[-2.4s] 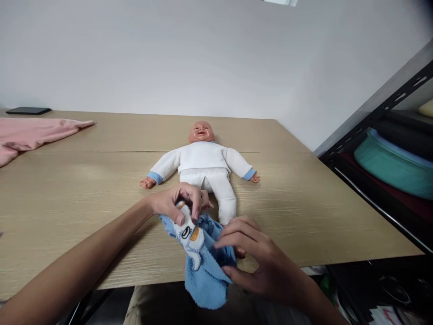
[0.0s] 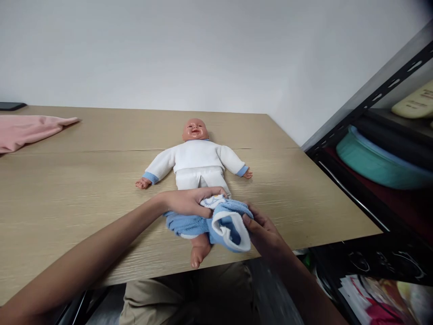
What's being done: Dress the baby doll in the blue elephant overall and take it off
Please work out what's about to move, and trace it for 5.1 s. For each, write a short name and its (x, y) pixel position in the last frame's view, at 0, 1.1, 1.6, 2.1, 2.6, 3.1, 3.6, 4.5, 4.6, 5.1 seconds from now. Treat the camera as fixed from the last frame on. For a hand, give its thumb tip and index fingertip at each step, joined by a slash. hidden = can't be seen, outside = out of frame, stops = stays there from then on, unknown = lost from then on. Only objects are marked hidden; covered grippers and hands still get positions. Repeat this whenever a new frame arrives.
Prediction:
blue elephant overall: (211, 222) (203, 216) (208, 216) (208, 217) (215, 224) (224, 225) (224, 233) (217, 233) (216, 231) (215, 222)
left hand: (217, 222)/(226, 205) (209, 202)/(211, 190) (210, 205)/(216, 201) (212, 218)/(214, 212) (231, 227)/(230, 221) (227, 230)/(226, 219) (219, 239)/(226, 217) (217, 230)/(239, 204) (217, 230)/(239, 203) (214, 224)/(228, 208)
right hand: (243, 214)/(230, 212) (231, 236)/(214, 209) (236, 211)/(221, 209) (237, 212)/(233, 223) (232, 216)/(227, 208) (236, 229)/(224, 219) (225, 244)/(233, 223) (232, 239)/(234, 227) (236, 237)/(234, 220) (234, 224)/(235, 218)

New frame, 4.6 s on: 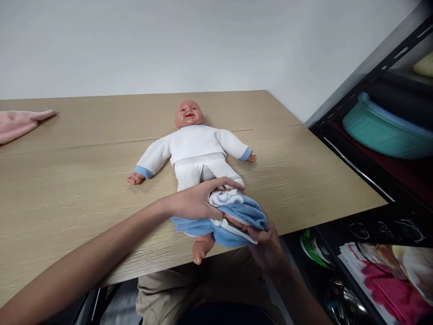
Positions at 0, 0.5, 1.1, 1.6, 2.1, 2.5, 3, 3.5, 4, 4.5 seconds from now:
blue elephant overall: (223, 220) (221, 211) (219, 211) (219, 203) (217, 210) (212, 200) (213, 204) (210, 203) (207, 197) (206, 184)
left hand: (224, 220)/(245, 190) (220, 214)/(234, 195) (220, 209)/(242, 186) (235, 216)/(238, 194) (194, 223)/(188, 211) (181, 192)/(182, 194) (182, 202)/(176, 203) (180, 196)/(175, 197) (173, 170)/(171, 172) (177, 159)/(175, 161)
right hand: (245, 225)/(241, 207) (242, 211)/(242, 204) (242, 218)/(245, 209) unknown

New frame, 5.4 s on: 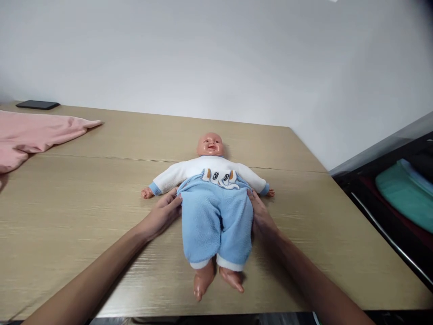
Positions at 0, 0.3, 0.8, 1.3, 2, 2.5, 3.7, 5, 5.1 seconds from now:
blue elephant overall: (216, 215) (216, 219) (216, 220) (215, 223) (215, 214) (219, 210) (220, 217) (208, 210) (207, 210)
left hand: (188, 196)/(194, 189) (192, 195)/(195, 196) (186, 188)/(191, 187) (194, 185)/(192, 186) (188, 192)/(191, 186) (192, 189)/(198, 185) (189, 181)/(196, 179) (181, 170)/(182, 175) (177, 168)/(178, 171)
right hand: (246, 189)/(238, 183) (241, 193)/(232, 188) (248, 187)/(238, 183) (236, 185)/(232, 187) (237, 193)/(236, 198) (247, 183)/(234, 182) (247, 183)/(240, 183) (234, 171)/(235, 175) (233, 160)/(234, 167)

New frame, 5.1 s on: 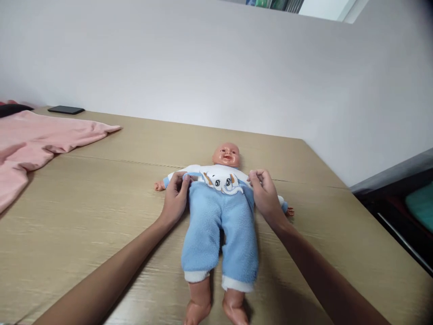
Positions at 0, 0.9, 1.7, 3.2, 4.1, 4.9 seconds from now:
left hand: (193, 176)/(193, 179) (194, 190)/(193, 192) (190, 170)/(188, 173) (203, 163)/(205, 172) (196, 179)/(190, 175) (250, 188)/(247, 182)
right hand: (250, 171)/(250, 178) (197, 166)/(184, 163) unknown

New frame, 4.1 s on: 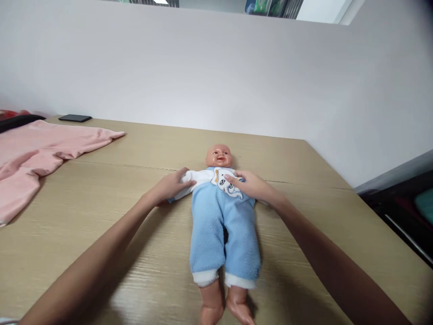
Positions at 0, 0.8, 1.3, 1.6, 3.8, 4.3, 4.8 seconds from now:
blue elephant overall: hidden (223, 224) (224, 225) (224, 225) (230, 230) (223, 231) (222, 231)
left hand: (196, 182)/(191, 177) (250, 190)/(247, 184) (259, 192)/(259, 189) (255, 186)/(252, 185) (242, 169)/(241, 169) (241, 174)/(236, 175) (234, 171)/(232, 171)

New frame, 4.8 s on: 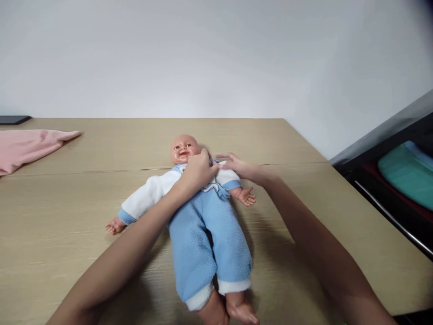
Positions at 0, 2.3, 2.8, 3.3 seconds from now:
right hand: (217, 167)/(215, 160) (245, 180)/(236, 170) (239, 181)/(238, 167) (245, 187)/(244, 177)

